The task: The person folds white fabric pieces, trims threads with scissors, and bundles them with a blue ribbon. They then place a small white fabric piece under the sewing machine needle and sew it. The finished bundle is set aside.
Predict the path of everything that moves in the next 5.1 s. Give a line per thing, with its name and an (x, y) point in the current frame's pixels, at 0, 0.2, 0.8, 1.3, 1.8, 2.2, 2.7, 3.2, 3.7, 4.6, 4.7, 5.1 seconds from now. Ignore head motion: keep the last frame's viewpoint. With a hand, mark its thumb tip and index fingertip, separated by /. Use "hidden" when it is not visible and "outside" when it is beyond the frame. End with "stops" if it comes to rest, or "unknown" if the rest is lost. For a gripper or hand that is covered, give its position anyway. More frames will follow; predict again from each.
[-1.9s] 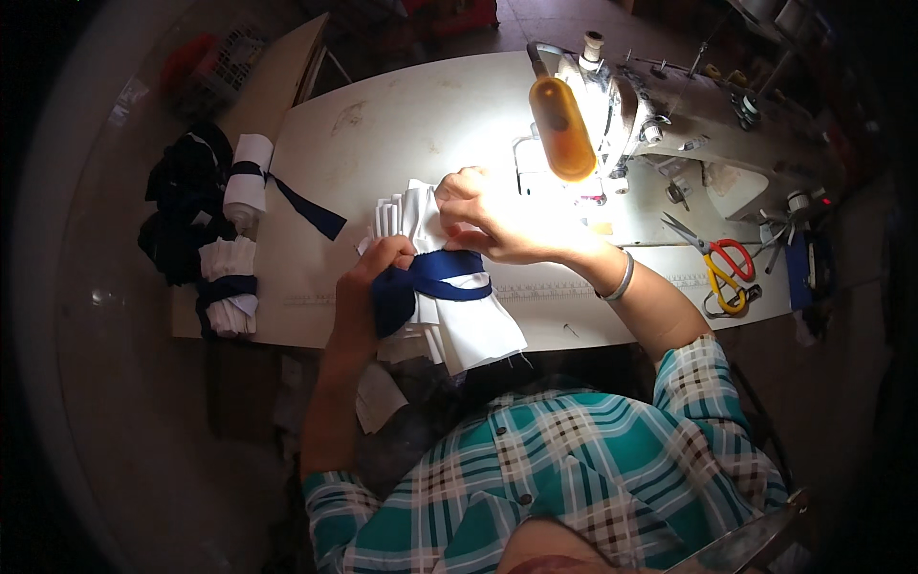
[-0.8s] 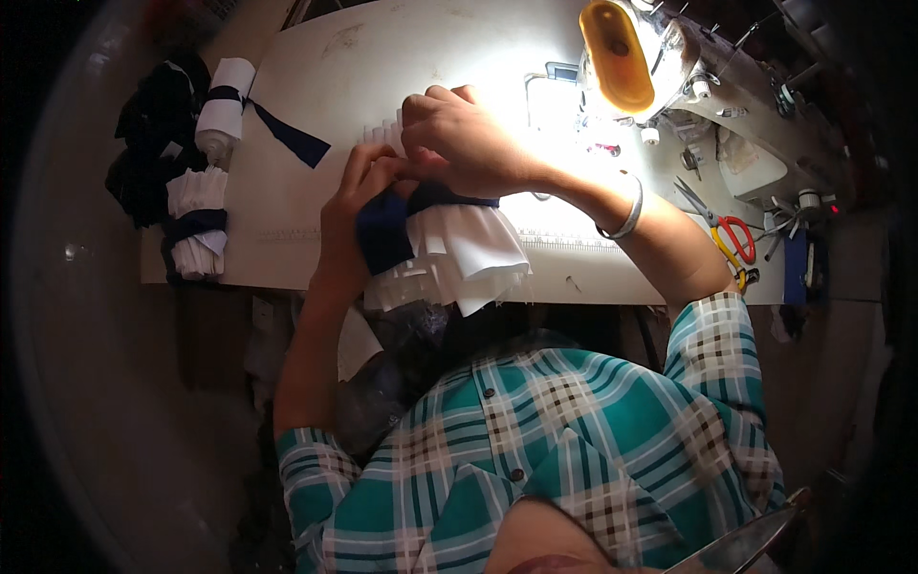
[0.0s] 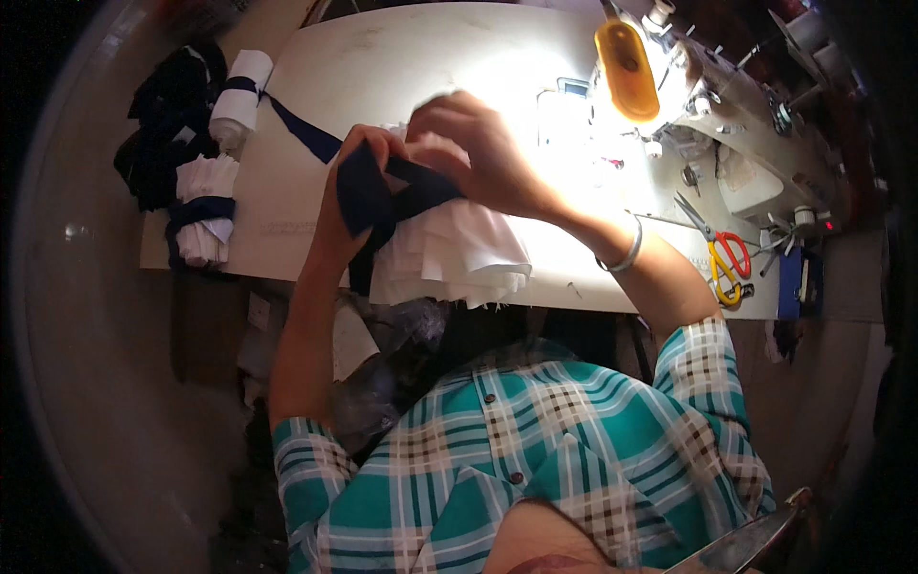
bundle of folded white fabric pieces: (448, 234) (410, 226) (410, 226) (410, 226) (410, 226) (410, 226) (410, 226) (410, 226) (435, 249) (430, 262) (432, 265) (422, 294)
navy blue ribbon: (404, 187) (380, 147) (369, 163) (411, 174) (402, 191) (418, 186) (413, 200) (414, 199) (423, 196) (449, 162) (450, 172) (458, 216)
left hand: (382, 149)/(393, 150) (355, 133)/(376, 116) (451, 62)/(424, 46) (402, 158)/(407, 123) (377, 139)/(389, 150) (394, 161)/(390, 167) (240, 209)/(258, 248) (348, 227)/(335, 240) (346, 188)/(385, 235) (462, 184)/(443, 133) (451, 212)/(436, 151) (452, 229)/(456, 207)
right hand: (413, 165)/(415, 143) (398, 179)/(408, 169) (348, 207)/(361, 199) (390, 121)/(390, 167) (406, 187)/(401, 184) (439, 152)/(435, 159) (555, 109)/(563, 145) (499, 195)/(540, 195) (482, 121)/(452, 164) (451, 197)/(437, 184) (452, 183)/(439, 174) (451, 237)/(433, 214)

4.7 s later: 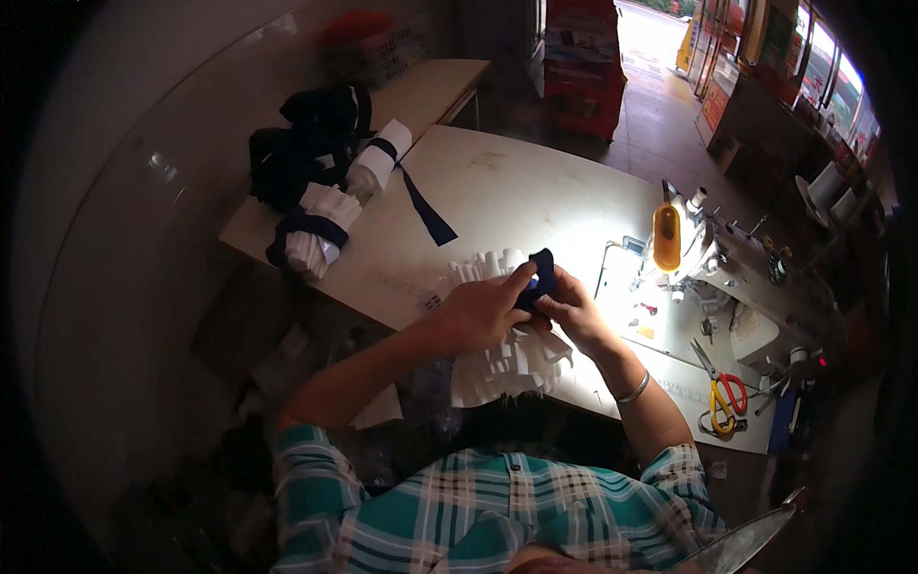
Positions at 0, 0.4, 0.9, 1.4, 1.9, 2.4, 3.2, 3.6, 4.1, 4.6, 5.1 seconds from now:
bundle of folded white fabric pieces: (505, 344) (497, 358) (514, 340) (520, 330) (523, 340) (518, 333) (531, 348) (514, 354) (505, 359) (509, 352) (500, 345)
navy blue ribbon: (535, 284) (537, 315) (513, 303) (517, 307) (522, 311) (512, 315) (522, 326) (489, 327) (481, 345) (474, 328) (492, 316)
left hand: (529, 312)/(532, 266) (533, 319)/(539, 306) (513, 298)/(534, 270) (513, 304)/(517, 296) (515, 301)/(522, 289) (497, 287)/(506, 292) (513, 309)/(509, 309) (511, 314)/(503, 299) (523, 299)/(531, 295) (511, 301)/(515, 298) (480, 315)/(483, 307)
right hand: (532, 293)/(524, 285) (523, 330)/(516, 310) (530, 306)/(533, 299) (539, 306)/(541, 303) (544, 316)/(550, 308) (590, 302)/(576, 298) (564, 273)/(566, 305) (522, 301)/(516, 303) (516, 325)/(508, 312) (530, 311)/(540, 305) (562, 340)/(572, 335)

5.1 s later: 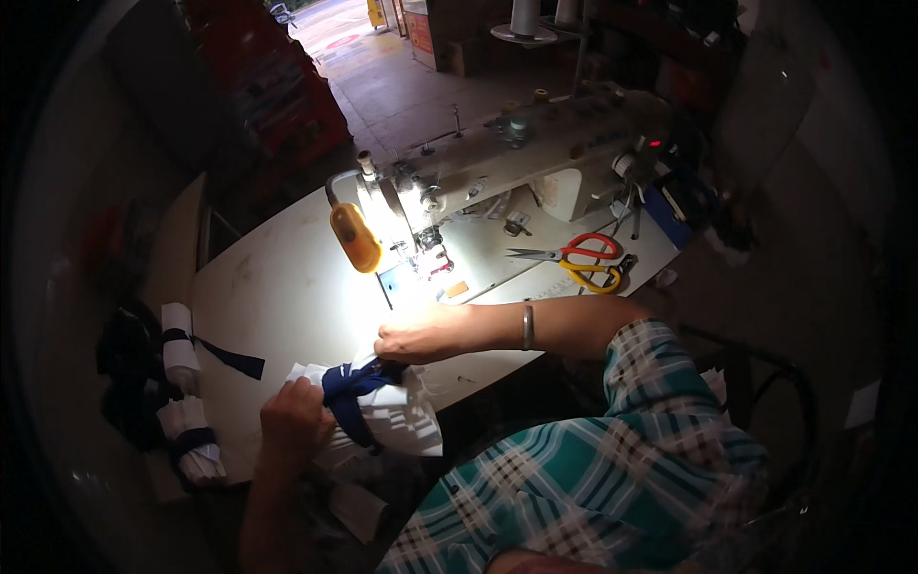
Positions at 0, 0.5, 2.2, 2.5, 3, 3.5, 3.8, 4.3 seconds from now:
bundle of folded white fabric pieces: (366, 406) (359, 404) (688, 401) (688, 401) hidden hidden hidden hidden
navy blue ribbon: (346, 386) (337, 385) (678, 410) (678, 410) hidden hidden hidden hidden
small clear bag of labels: hidden hidden (436, 198) (459, 208) (454, 267) (335, 523) outside outside
left hand: (320, 408)/(314, 403) (316, 443)/(293, 414) (424, 200)/(385, 199) (441, 212)/(418, 207) (422, 288)/(415, 280) (299, 541)/(284, 540) outside outside/(332, 573)
right hand: (397, 364)/(402, 352) (349, 391)/(339, 342) (697, 342)/(706, 321) (617, 324)/(604, 297) (471, 226)/(468, 233) (290, 424)/(282, 417) (302, 541)/(298, 542) outside

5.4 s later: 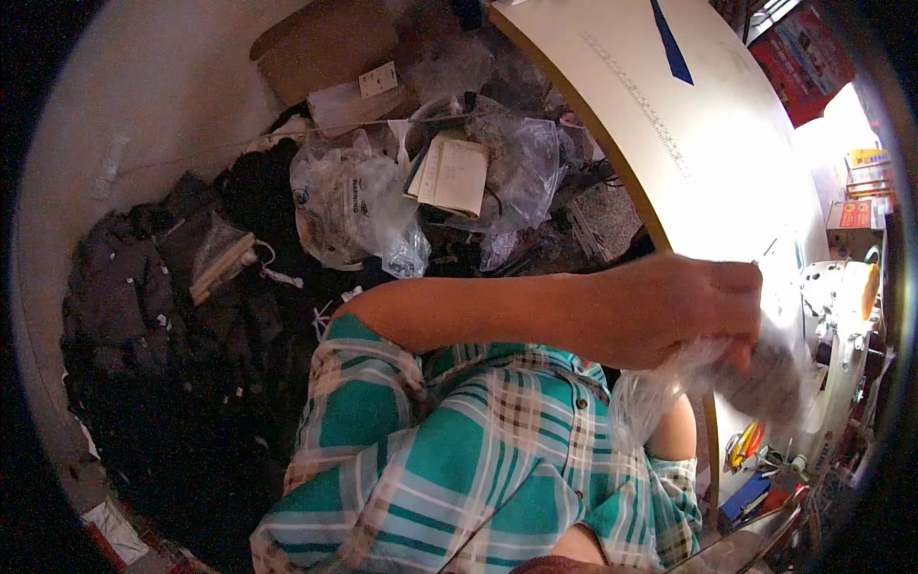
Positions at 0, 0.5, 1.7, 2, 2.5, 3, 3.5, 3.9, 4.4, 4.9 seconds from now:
small clear bag of labels: (732, 380) (607, 292) (564, 280) (543, 273) (347, 235) (346, 253) hidden hidden hidden hidden
large clear plastic bag: (376, 215) (376, 215) (376, 215) (373, 214) (349, 241) (337, 267) (280, 203) (328, 199) (347, 188) (430, 157)
left hand: (708, 366)/(716, 346) (628, 288)/(655, 266) (471, 243)/(461, 203) (347, 212)/(346, 213) (323, 200)/(321, 200) (324, 214)/(330, 211) (166, 180)/(175, 173) (264, 150)/(266, 149) (298, 134)/(296, 130) outside
right hand: (641, 327)/(617, 324) (666, 293)/(660, 287) (571, 267)/(569, 248) (549, 251)/(542, 241) (356, 213)/(365, 201) (336, 237)/(337, 226) (357, 160)/(330, 134) (421, 125)/(410, 102) (663, 220)/(656, 200) (691, 281)/(708, 252)

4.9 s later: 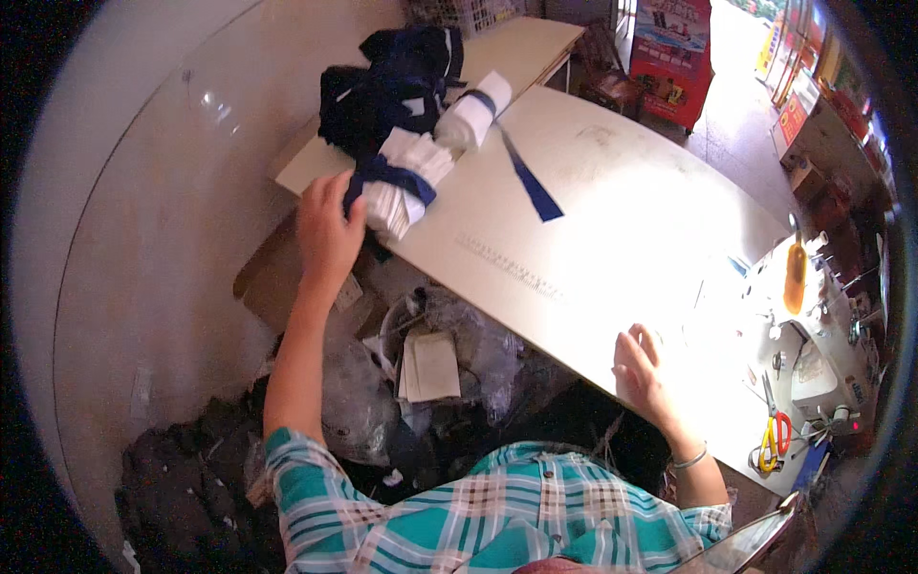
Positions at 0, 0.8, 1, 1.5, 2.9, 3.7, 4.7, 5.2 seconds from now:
stack of white fabric pieces: (472, 112) (549, 164) (624, 285) (628, 313) (634, 299) (642, 292) (630, 300) (592, 254)
navy blue ribbon: (496, 118) (543, 170) (624, 272) (642, 306) (660, 310) (681, 347) (625, 300) (623, 285)
left hand: (364, 204)/(345, 178) (508, 204)/(516, 181) (549, 299)/(570, 288) (583, 322)/(592, 273) (604, 318)/(628, 294) (600, 305)/(629, 282) (597, 340)/(608, 317) (578, 279)/(595, 255)
right hand: (622, 370)/(623, 338) (619, 367)/(621, 330) (662, 339)/(675, 311) (641, 325)/(650, 305) (646, 365)/(633, 380) (671, 537)/(662, 533) (637, 283)/(627, 254) (624, 344)/(609, 335)

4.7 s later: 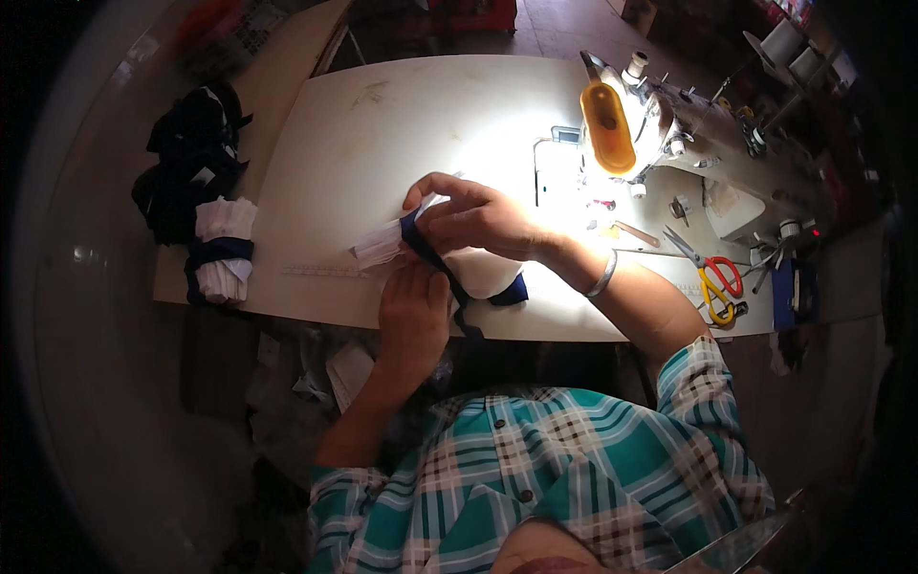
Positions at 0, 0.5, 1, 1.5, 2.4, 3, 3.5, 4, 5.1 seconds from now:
stack of white fabric pieces: (438, 247) (396, 216) (377, 212) (397, 216) (358, 237) (353, 226) stops
navy blue ribbon: (427, 251) (424, 235) (415, 276) (460, 211) (395, 116) stops
single white fabric piece: hidden hidden hidden hidden hidden hidden (351, 221) (345, 229) (553, 258)
left hand: (442, 295)/(438, 269) (401, 244)/(404, 213) (415, 248)/(430, 228) (414, 249)/(420, 230) (352, 278)/(364, 251) (351, 224)/(341, 196) (297, 219)/(291, 224) (324, 227)/(316, 222) (521, 231)/(511, 209)
right hand: (432, 229)/(408, 205) (456, 291)/(441, 289) (354, 224)/(347, 227) outside (383, 191)/(367, 188) (406, 249)/(392, 203) (432, 283)/(425, 270) (444, 258)/(451, 255) (616, 287)/(615, 283)

